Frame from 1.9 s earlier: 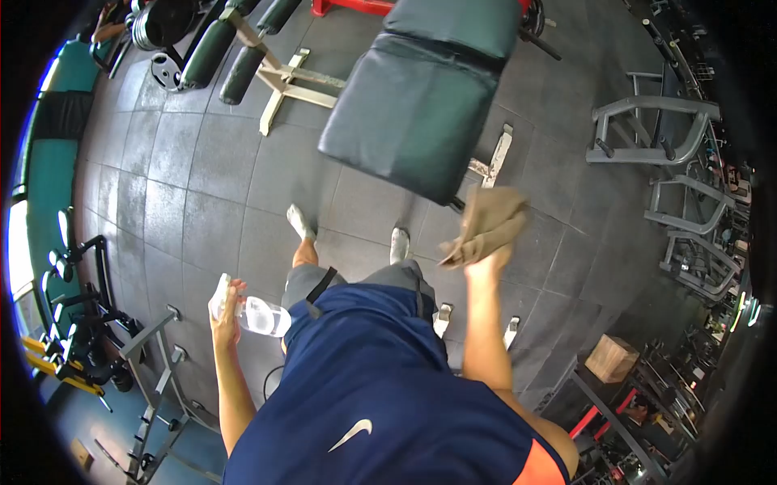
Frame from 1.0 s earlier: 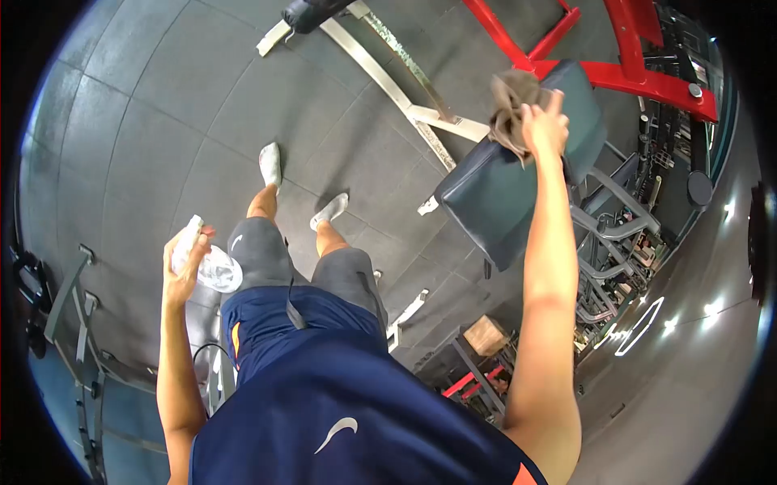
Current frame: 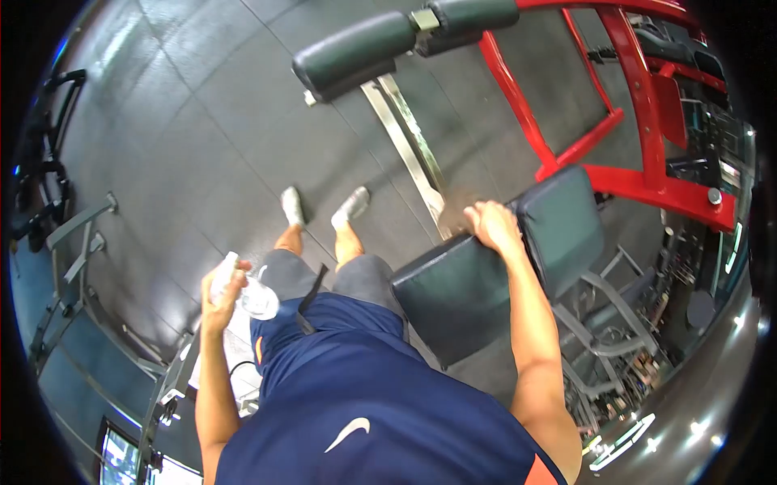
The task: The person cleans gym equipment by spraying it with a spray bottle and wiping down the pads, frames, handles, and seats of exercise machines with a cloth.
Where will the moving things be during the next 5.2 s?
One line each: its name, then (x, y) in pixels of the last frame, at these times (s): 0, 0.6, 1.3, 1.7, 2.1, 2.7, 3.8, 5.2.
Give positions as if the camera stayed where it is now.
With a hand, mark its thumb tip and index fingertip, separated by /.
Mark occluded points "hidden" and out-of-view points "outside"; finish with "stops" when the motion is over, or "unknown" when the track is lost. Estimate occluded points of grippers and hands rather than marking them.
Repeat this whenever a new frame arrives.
clear spray bottle with white trigger: (251, 295) (252, 172) (268, 107) (273, 106) (265, 94) (275, 97) (405, 1) (378, 31)
olive-brown cleaning cloth: (461, 212) (396, 17) (356, 36) (359, 77) (384, 89) (503, 3) (513, 38) (458, 46)
left hand: (242, 273)/(245, 266) (259, 146)/(270, 93) (276, 108)/(295, 99) (272, 90)/(299, 88) (272, 82)/(283, 66) (277, 99)/(300, 48) (397, 5)/(431, 1) (348, 20)/(363, 11)
right hand: (469, 208)/(478, 212) (366, 30)/(379, 25) (324, 63)/(375, 42) (363, 88)/(368, 85) (377, 88)/(367, 72) (484, 3)/(511, 14) (508, 39)/(489, 29) (455, 51)/(445, 51)

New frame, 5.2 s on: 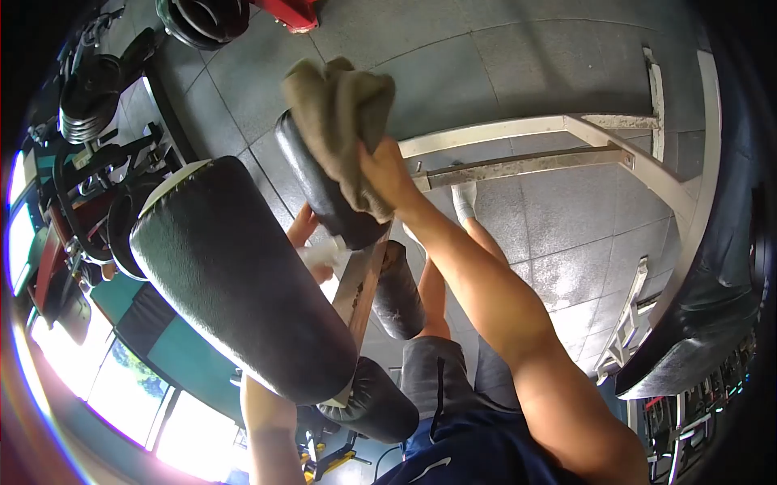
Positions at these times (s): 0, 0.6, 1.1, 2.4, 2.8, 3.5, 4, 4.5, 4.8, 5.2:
clear spray bottle with white trigger: (324, 256) hidden hidden (504, 418) (524, 458) outside outside hidden outside outside
olive-brown cleaning cloth: (340, 124) (394, 262) (441, 241) hidden (705, 257) hidden hidden hidden hidden hidden
left hand: (314, 333)/(296, 293) (340, 346)/(317, 310) (369, 332)/(347, 300) (507, 414)/(515, 389) (527, 455)/(547, 433) unknown
right hand: (354, 146)/(356, 144) (397, 278)/(404, 257) (421, 265)/(406, 258) unknown

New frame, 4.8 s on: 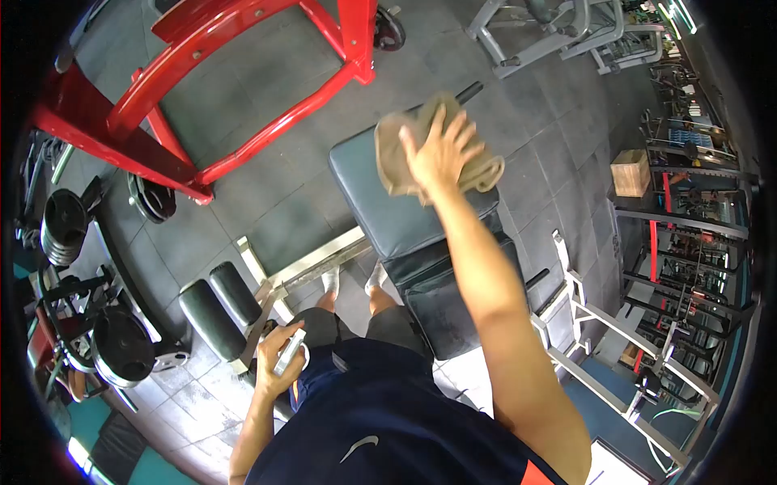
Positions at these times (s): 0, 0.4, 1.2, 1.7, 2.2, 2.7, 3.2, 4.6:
clear spray bottle with white trigger: (294, 354) (287, 367) (301, 350) (291, 372) (282, 378) (284, 374) (288, 367) (264, 394)
olive-brown cleaning cloth: (431, 152) (451, 215) (511, 186) (333, 160) (373, 258) (394, 188) (569, 211) (441, 265)
left hand: (299, 353)/(301, 325) (288, 365)/(289, 340) (304, 349)/(308, 322) (295, 369)/(292, 345) (287, 375)/(280, 354) (289, 369)/(287, 346) (292, 363)/(293, 340) (269, 393)/(264, 371)
right hand: (405, 131)/(446, 108) (437, 211)/(464, 184) (502, 180)/(504, 173) (317, 176)/(334, 155) (372, 299)/(381, 280) (372, 212)/(385, 172) (584, 207)/(566, 203) (460, 236)/(467, 214)

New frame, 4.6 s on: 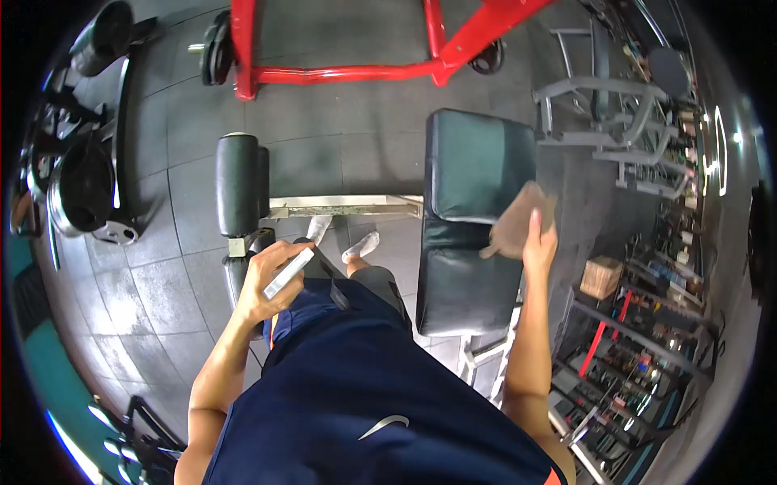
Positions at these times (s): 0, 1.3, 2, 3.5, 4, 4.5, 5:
clear spray bottle with white trigger: (289, 275) (472, 377) (532, 345) (541, 342) (561, 323) (606, 252) (605, 258)
olive-brown cleaning cloth: (520, 221) (511, 371) (504, 311) (521, 246) (598, 165) (523, 143) (541, 125)
left hand: (296, 276)/(308, 247) (483, 370)/(478, 355) (532, 346)/(532, 339) (540, 341)/(537, 337) (558, 323)/(555, 317) (603, 253)/(599, 250) (602, 260)/(598, 259)
right hand: (536, 209)/(536, 201) (523, 377)/(522, 365) (506, 298)/(497, 301) (523, 260)/(516, 254) (594, 186)/(591, 174) (528, 152)/(517, 142) (550, 126)/(532, 125)

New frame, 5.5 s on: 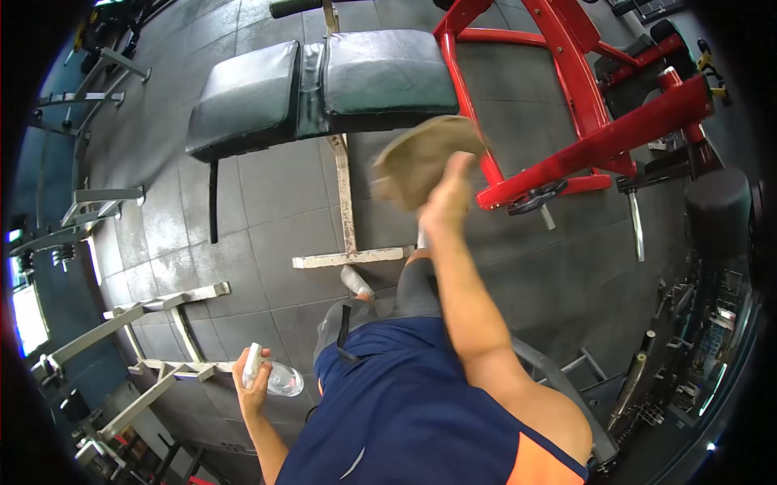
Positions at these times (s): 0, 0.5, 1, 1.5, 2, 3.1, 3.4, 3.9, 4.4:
clear spray bottle with white trigger: (277, 377) (359, 296) (373, 274) (386, 366) (376, 410) (384, 385) (372, 393) (362, 386) (410, 364)
olive-brown cleaning cloth: (422, 160) (432, 33) (428, 35) (434, 153) (478, 252) (451, 88) (462, 142) (570, 265) (722, 177)
left hand: (267, 364)/(266, 356) (347, 286)/(345, 280) (364, 268)/(362, 258) (381, 359)/(379, 350) (368, 402)/(365, 396) (375, 377)/(373, 369) (362, 385)/(360, 379) (358, 369)/(359, 362) (413, 340)/(410, 334)
right hand: (470, 152)/(445, 144) (438, 25)/(425, 35) (429, 20)/(423, 35) (421, 145)/(433, 132) (481, 223)/(479, 219) (444, 77)/(454, 84) (482, 118)/(468, 119) (606, 268)/(583, 250) (727, 184)/(721, 163)

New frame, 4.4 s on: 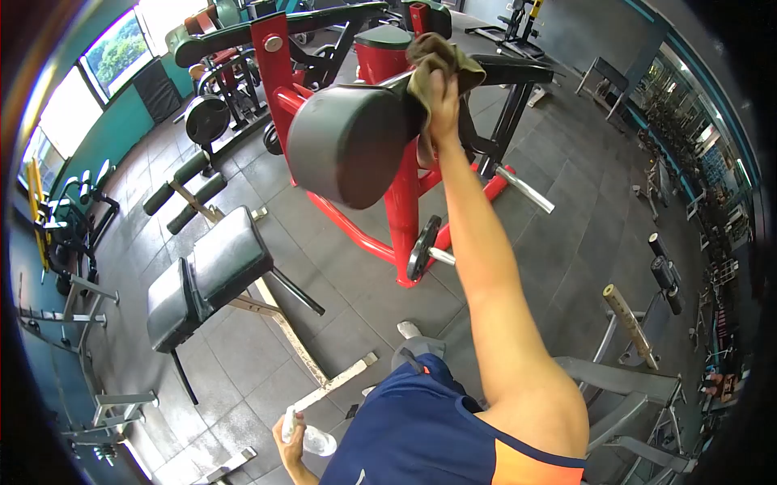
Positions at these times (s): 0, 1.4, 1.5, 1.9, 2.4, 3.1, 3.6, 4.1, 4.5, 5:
clear spray bottle with white trigger: (312, 439) (360, 367) (357, 356) (346, 371) (330, 403) (335, 380) (467, 214) (530, 88) (533, 102) (523, 140)
olive-brown cleaning cloth: (439, 75) (442, 67) (426, 79) (423, 82) (319, 136) (451, 89) (512, 63) (539, 71) (605, 159) (575, 100)
left hand: (301, 420)/(300, 417) (360, 357)/(360, 350) (361, 348)/(361, 342) (335, 357)/(333, 352) (323, 388)/(324, 385) (331, 365)/(330, 364) (461, 205)/(456, 207) (531, 78)/(528, 79) (546, 80)/(539, 83) (528, 133)/(525, 130)
right hand: (435, 74)/(436, 64) (431, 63)/(436, 56) (418, 97)/(414, 71) (416, 81)/(418, 58) (310, 234)/(311, 202) (426, 86)/(436, 74) (495, 59)/(502, 54) (546, 73)/(541, 79) (625, 151)/(617, 149) (575, 104)/(567, 98)

